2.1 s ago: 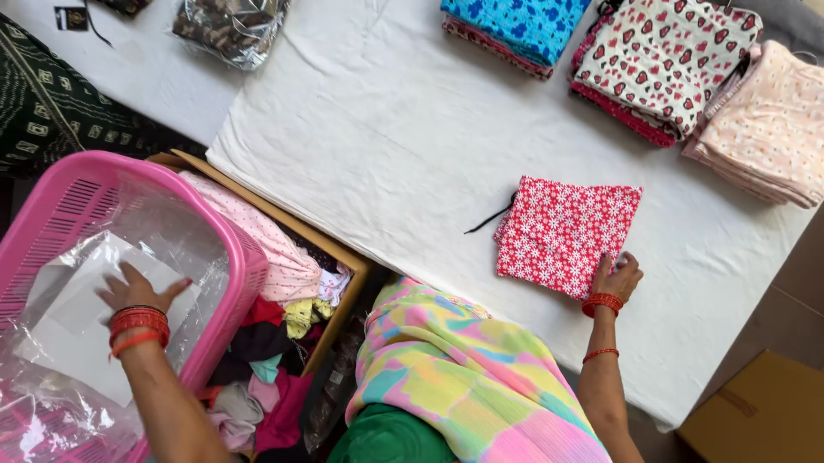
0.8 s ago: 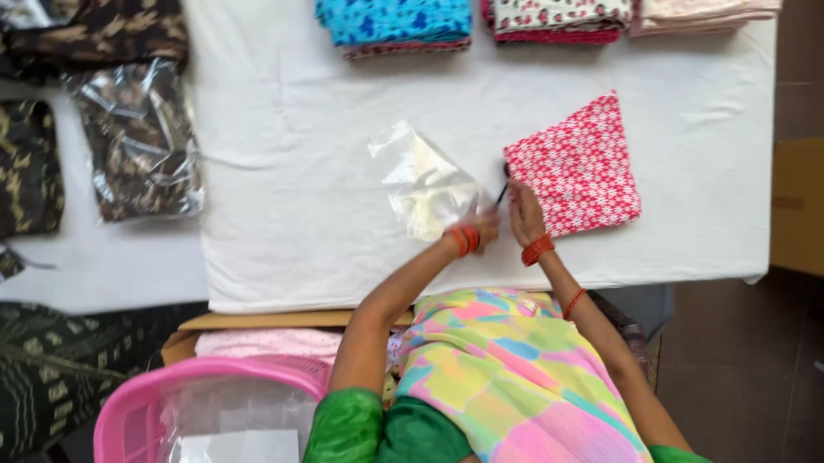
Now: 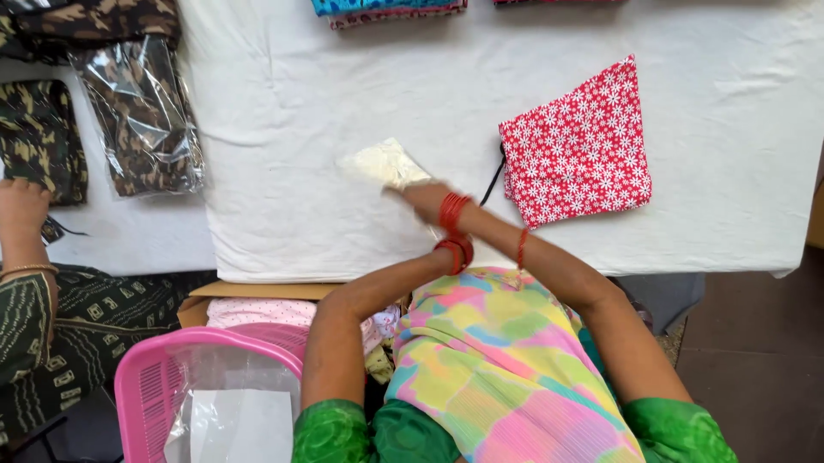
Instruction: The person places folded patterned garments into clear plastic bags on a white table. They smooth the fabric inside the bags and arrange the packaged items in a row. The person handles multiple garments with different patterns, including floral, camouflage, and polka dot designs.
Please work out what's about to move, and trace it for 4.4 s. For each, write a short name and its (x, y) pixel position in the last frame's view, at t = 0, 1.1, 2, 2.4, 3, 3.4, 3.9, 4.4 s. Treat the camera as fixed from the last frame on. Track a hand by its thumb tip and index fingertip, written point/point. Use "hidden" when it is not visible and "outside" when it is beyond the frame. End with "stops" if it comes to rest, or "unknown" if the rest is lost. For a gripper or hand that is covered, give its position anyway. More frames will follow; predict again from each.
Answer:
red and white floral garment: (579, 152) (579, 152) (579, 152) (579, 152) (579, 152) (564, 143) (569, 147) (571, 156)
clear plastic bag: (393, 180) (379, 132) (373, 198) (369, 166) (376, 137) (422, 120) stops
right hand: (421, 205)/(383, 187) (450, 173)/(445, 169) (459, 246)/(447, 239) (451, 218)/(443, 213) (512, 220)/(519, 211) (513, 195)/(530, 194) (533, 196)/(536, 192) (527, 199)/(531, 191)

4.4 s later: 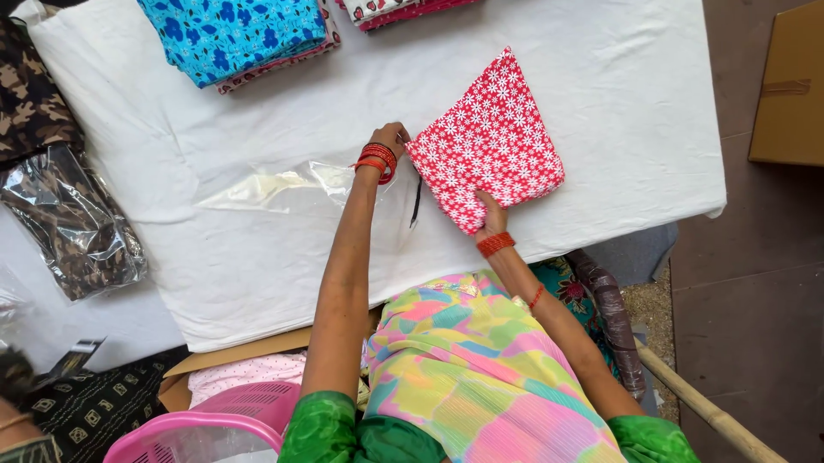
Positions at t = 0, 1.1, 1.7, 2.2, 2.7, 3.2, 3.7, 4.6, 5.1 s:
red and white floral garment: (488, 149) (497, 188) (488, 204) (389, 274) (320, 321) (360, 284) (387, 235) (383, 212) (346, 184)
clear plastic bag: (306, 190) (306, 190) (306, 190) (237, 245) (208, 238) (254, 209) (256, 202) (323, 190) (357, 187)
left hand: (404, 145)/(407, 138) (468, 214)/(450, 197) (465, 230)/(469, 202) (346, 194)/(354, 189) (342, 199)/(340, 197) (367, 215)/(374, 203) (353, 232)/(371, 181) (412, 236)/(438, 177) (436, 258)/(480, 206)
right hand: (477, 192)/(482, 183) (499, 216)/(508, 198) (487, 215)/(492, 192) (494, 256)/(472, 242) (463, 268)/(431, 257) (467, 257)/(451, 256) (476, 233)/(463, 228) (451, 232)/(445, 201) (410, 212)/(417, 196)

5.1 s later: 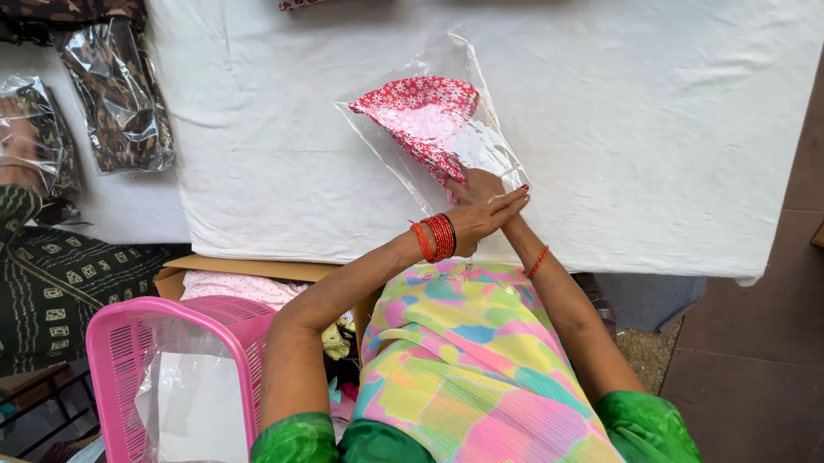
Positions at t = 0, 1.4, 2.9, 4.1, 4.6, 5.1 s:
red and white floral garment: (420, 120) (424, 150) (422, 144) (424, 121) stops
clear plastic bag: (431, 126) (427, 146) (442, 147) (440, 126) (424, 127) (425, 121)
left hand: (464, 236)/(525, 196) (536, 220)/(536, 209) (496, 236)/(505, 208) (442, 242)/(447, 237) (425, 230)/(425, 229) (412, 197)/(411, 201)
right hand: (449, 184)/(460, 170) (451, 138)/(456, 102) (485, 147)/(479, 117) (565, 180)/(550, 180) (550, 171)/(542, 167) (535, 137)/(539, 143)

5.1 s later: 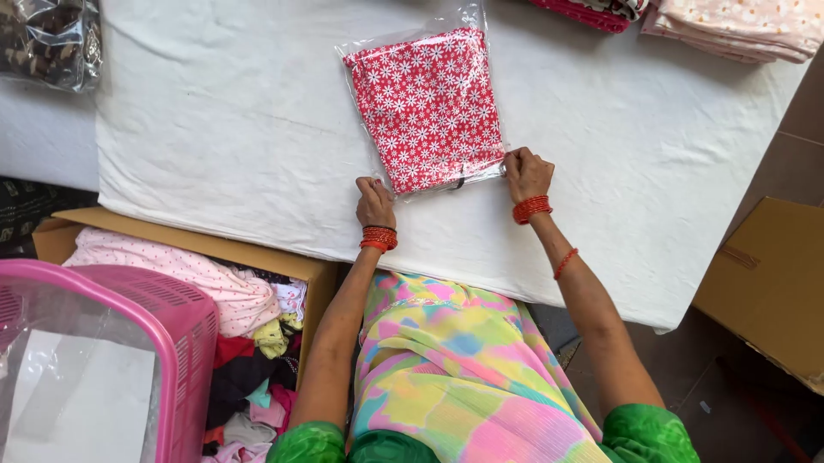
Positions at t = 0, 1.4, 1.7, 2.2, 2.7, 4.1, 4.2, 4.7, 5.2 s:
red and white floral garment: (426, 111) (426, 111) (426, 111) (426, 111) (437, 117) outside outside outside outside
clear plastic bag: (426, 108) (423, 106) (423, 106) (423, 106) (436, 114) outside outside outside outside
left hand: (379, 181)/(376, 184) (430, 185)/(432, 159) (422, 189)/(430, 162) (406, 179)/(404, 151) (419, 166)/(395, 156) (290, 108)/(266, 95) (288, 102)/(263, 88) (285, 95)/(258, 78) (268, 82)/(245, 70)
right hand: (510, 155)/(511, 162) (443, 183)/(457, 153) (461, 177)/(463, 145) (477, 168)/(479, 140) (482, 163)/(487, 139) outside outside outside outside

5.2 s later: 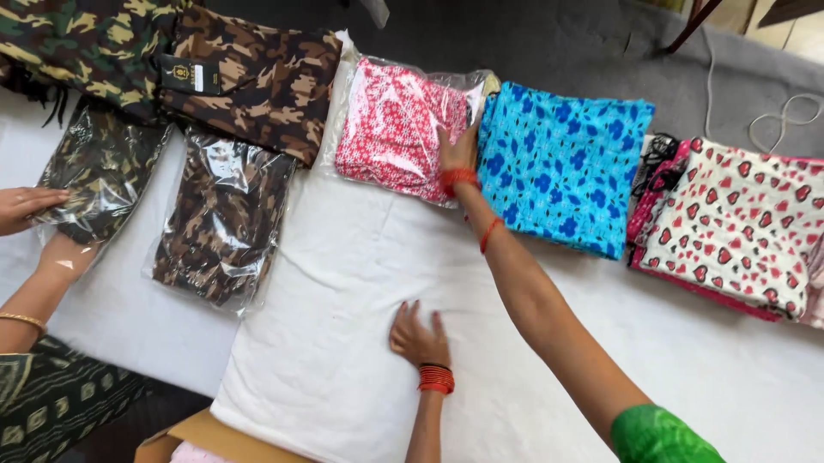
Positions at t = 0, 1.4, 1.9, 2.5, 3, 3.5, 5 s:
blue floral garment: (561, 167) (561, 167) (561, 167) (586, 228) (593, 371) (585, 361) (639, 428)
clear plastic bag: hidden hidden outside outside outside outside (482, 379)
left hand: (435, 304)/(414, 293) (470, 319)/(451, 292) outside outside outside outside (543, 437)/(549, 410)
right hand: (444, 128)/(488, 114) (563, 363)/(569, 333) (611, 228)/(631, 213) (625, 306)/(638, 275) (642, 457)/(640, 446) (651, 409)/(657, 395) (653, 428)/(672, 404)

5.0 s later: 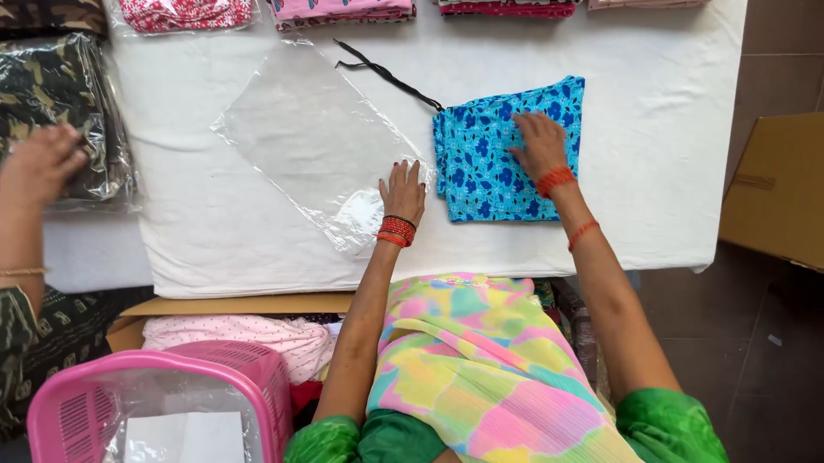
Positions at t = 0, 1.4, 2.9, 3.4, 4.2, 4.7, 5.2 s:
blue floral garment: (507, 154) (497, 142) (458, 131) (489, 158) (401, 280) (426, 199) (412, 225)
clear plastic bag: (322, 144) (300, 145) (225, 110) (328, 128) (293, 140) (291, 132) (305, 115)
left hand: (420, 190)/(418, 165) (479, 179)/(439, 173) (242, 190)/(197, 194) (400, 181)/(413, 163) (364, 167)/(369, 159) (372, 159)/(365, 123) (376, 176)/(395, 160)
right hand: (516, 148)/(518, 114) (526, 135)/(533, 99) (475, 173)/(474, 140) (491, 175)/(499, 148) (448, 262)/(413, 259) (464, 214)/(435, 199) (453, 233)/(426, 215)

